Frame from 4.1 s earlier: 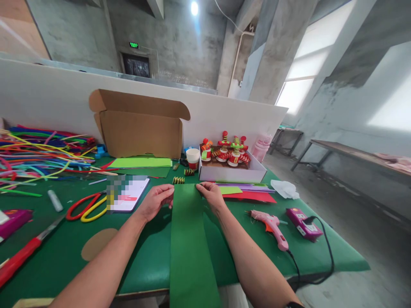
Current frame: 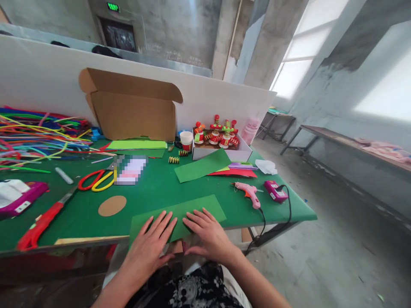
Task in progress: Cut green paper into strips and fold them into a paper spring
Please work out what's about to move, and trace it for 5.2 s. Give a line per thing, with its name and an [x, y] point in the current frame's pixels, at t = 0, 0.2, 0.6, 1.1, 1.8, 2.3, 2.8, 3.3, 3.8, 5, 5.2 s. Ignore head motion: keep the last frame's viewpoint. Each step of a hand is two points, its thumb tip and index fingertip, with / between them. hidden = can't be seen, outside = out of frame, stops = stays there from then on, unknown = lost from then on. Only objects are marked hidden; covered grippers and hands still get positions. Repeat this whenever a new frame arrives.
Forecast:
left hand: [172, 243]/[177, 221] [160, 235]/[178, 220] [144, 235]/[167, 225] [143, 228]/[146, 222] [145, 226]/[145, 225] [140, 235]/[145, 234] [144, 222]/[137, 233] [142, 220]/[142, 227] [141, 218]/[139, 227] stops
right hand: [184, 254]/[182, 221] [186, 241]/[181, 220] [202, 225]/[193, 221] [214, 208]/[213, 208] [216, 212]/[215, 212] [220, 218]/[217, 222] [219, 210]/[223, 219] [218, 209]/[220, 214] [219, 209]/[220, 215] [219, 209]/[220, 210] [220, 209]/[221, 206]

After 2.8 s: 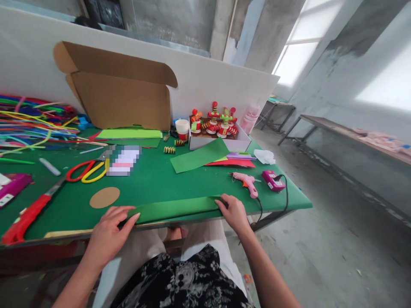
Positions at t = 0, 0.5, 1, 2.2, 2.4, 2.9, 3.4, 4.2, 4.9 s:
left hand: [139, 213]/[133, 223] [138, 211]/[138, 218] [137, 209]/[136, 218] [135, 209]/[134, 216] [135, 209]/[134, 217] [136, 209]/[134, 217] [140, 211]/[165, 200] [160, 221]/[181, 214] [162, 225]/[175, 218]
right hand: [217, 199]/[220, 208] [216, 198]/[218, 204] [216, 199]/[218, 204] [217, 199]/[217, 200] [218, 199]/[218, 196] [219, 199]/[218, 195] [218, 199]/[216, 192] [207, 209]/[187, 211] [165, 236]/[174, 205]

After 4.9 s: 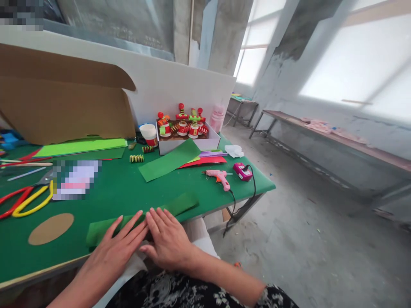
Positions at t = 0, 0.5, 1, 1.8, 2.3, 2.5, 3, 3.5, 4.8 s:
green paper sheet: [146, 219] [149, 218] [152, 216] [153, 216] [153, 217] [153, 217] [151, 218] [160, 210] [161, 211]
left hand: [135, 239]/[150, 228] [127, 241]/[153, 224] [125, 241]/[153, 224] [136, 245]/[157, 222] [140, 241]/[163, 220] [141, 241]/[163, 221] [139, 243]/[162, 222] [162, 233]/[168, 222] [169, 208]/[161, 191]
right hand: [137, 250]/[145, 215] [170, 224]/[171, 202] [194, 193]/[196, 199] [193, 203]/[197, 206] [199, 200]/[198, 198] [192, 206]/[185, 190] [174, 230]/[177, 205] [147, 220]/[142, 198] [150, 225]/[138, 206]

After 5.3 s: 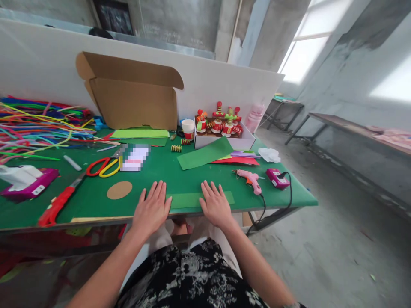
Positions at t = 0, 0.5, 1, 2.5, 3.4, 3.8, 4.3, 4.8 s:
left hand: [169, 197]/[164, 183] [151, 202]/[157, 187] [150, 204]/[157, 192] [183, 217]/[189, 200] [163, 207]/[166, 210] [162, 202]/[163, 205] [160, 202]/[161, 206] [161, 202]/[160, 208]
right hand: [200, 198]/[200, 183] [217, 197]/[215, 180] [148, 190]/[156, 174] [185, 222]/[188, 198] [228, 204]/[221, 202] [228, 199]/[227, 204] [226, 200]/[231, 205] [227, 198]/[233, 205]

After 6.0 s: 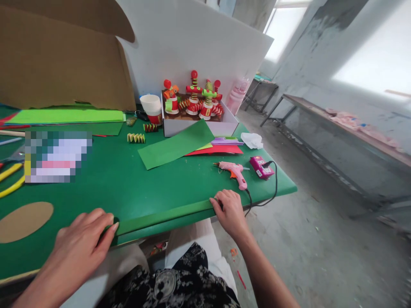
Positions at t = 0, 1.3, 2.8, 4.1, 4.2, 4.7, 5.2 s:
left hand: [114, 222]/[113, 233] [112, 231]/[160, 219] [152, 214]/[147, 222] [149, 209]/[151, 219] [149, 210]/[150, 218] [162, 236]/[171, 219] [164, 240]/[169, 217]
right hand: [211, 197]/[215, 207] [211, 196]/[215, 205] [167, 213]/[169, 214] [168, 209]/[171, 209] [167, 209]/[171, 209] [165, 210]/[171, 209] [202, 203]/[203, 200]

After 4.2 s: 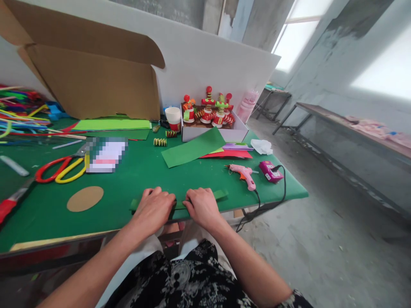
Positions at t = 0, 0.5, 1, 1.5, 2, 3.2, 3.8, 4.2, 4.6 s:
left hand: [170, 201]/[170, 209] [180, 223]/[187, 210] [182, 224]/[185, 208] [185, 223]/[186, 207] [184, 221]/[190, 209] [181, 223]/[192, 208] [139, 204]/[143, 197] [137, 202]/[138, 209] [138, 202]/[135, 212]
right hand: [184, 202]/[187, 202] [183, 202]/[187, 203] [214, 199]/[215, 197] [218, 196]/[216, 193] [206, 210]/[203, 194] [205, 215]/[210, 191] [165, 193]/[156, 179] [158, 202]/[149, 189] [155, 206]/[150, 191]

